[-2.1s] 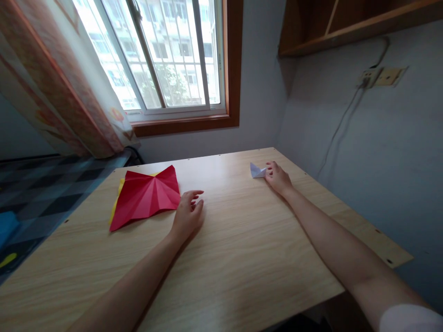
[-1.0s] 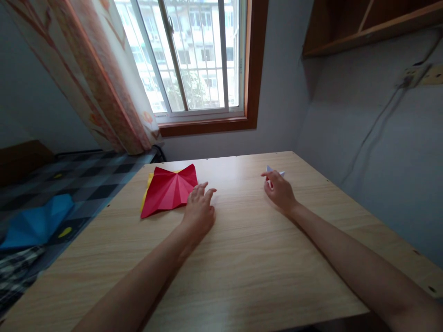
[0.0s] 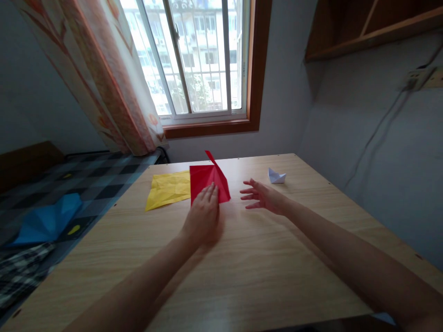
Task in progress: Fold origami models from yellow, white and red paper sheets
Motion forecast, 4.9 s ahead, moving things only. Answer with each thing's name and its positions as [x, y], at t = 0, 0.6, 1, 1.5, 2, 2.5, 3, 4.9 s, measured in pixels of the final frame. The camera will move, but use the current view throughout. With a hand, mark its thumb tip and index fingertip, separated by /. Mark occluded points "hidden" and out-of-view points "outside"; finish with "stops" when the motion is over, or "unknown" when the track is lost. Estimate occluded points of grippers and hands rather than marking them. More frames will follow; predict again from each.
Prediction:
red paper sheet: [208, 182] [242, 227] [242, 230] [242, 232] [246, 236] [246, 236] [245, 236] [248, 221]
left hand: [215, 206]/[221, 189] [243, 219]/[241, 205] [246, 228]/[240, 205] [237, 212]/[239, 205] [241, 217]/[242, 205] [241, 217]/[238, 201] [237, 218]/[233, 201] [227, 203]/[212, 182]
right hand: [250, 180]/[243, 185] [253, 213]/[247, 197] [251, 213]/[241, 201] [248, 211]/[245, 204] [248, 212]/[242, 201] [242, 214]/[240, 200] [246, 211]/[248, 197] [262, 197]/[261, 196]

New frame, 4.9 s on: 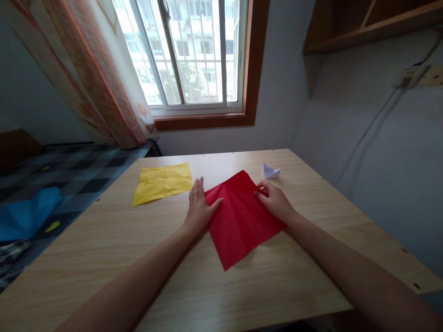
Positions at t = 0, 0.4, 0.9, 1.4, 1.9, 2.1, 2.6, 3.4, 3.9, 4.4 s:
red paper sheet: [240, 217] [240, 201] [243, 203] [232, 206] [228, 210] [228, 212] [235, 221] [237, 232] [236, 237] [236, 237]
left hand: [220, 198]/[204, 177] [229, 198]/[227, 191] [234, 207]/[229, 195] [231, 208]/[229, 192] [223, 193]/[234, 193] [228, 199]/[233, 194] [232, 208]/[235, 203] [232, 203]/[233, 198] [233, 205]/[236, 200] [234, 207]/[237, 201]
right hand: [256, 192]/[254, 192] [260, 184]/[261, 184] [257, 183]/[256, 180] [247, 201]/[234, 190] [237, 218]/[225, 200] [235, 219]/[224, 203] [249, 188]/[247, 189] [244, 199]/[243, 202] [247, 195]/[246, 198] [249, 192]/[247, 196]

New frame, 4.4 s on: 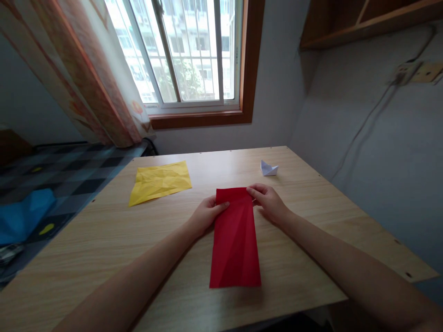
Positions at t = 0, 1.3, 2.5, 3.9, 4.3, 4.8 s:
red paper sheet: [235, 234] [241, 232] [236, 213] [231, 196] [232, 195] [229, 187]
left hand: [232, 204]/[235, 198] [223, 191]/[227, 196] [226, 192]/[228, 190] stops
right hand: [247, 190]/[245, 193] [244, 193]/[243, 197] [243, 193]/[237, 197] [245, 192]/[240, 196] stops

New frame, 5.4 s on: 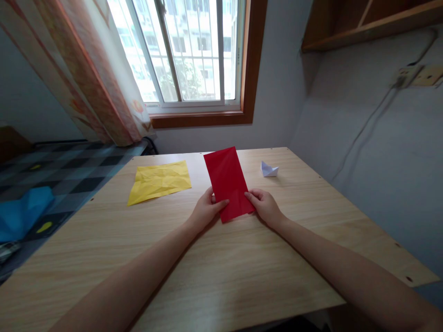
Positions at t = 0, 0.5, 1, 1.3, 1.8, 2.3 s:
red paper sheet: [228, 184] [223, 180] [228, 182] [241, 193] [241, 210] [245, 223]
left hand: [231, 200]/[227, 188] [227, 197]/[221, 185] [231, 201]/[225, 188] [236, 214]/[236, 195] [234, 205]/[238, 202] [233, 204]/[232, 211]
right hand: [244, 193]/[241, 198] [242, 196]/[240, 198] [243, 195]/[240, 197] [251, 185]/[245, 188] [249, 189]/[243, 192] [257, 180]/[249, 188]

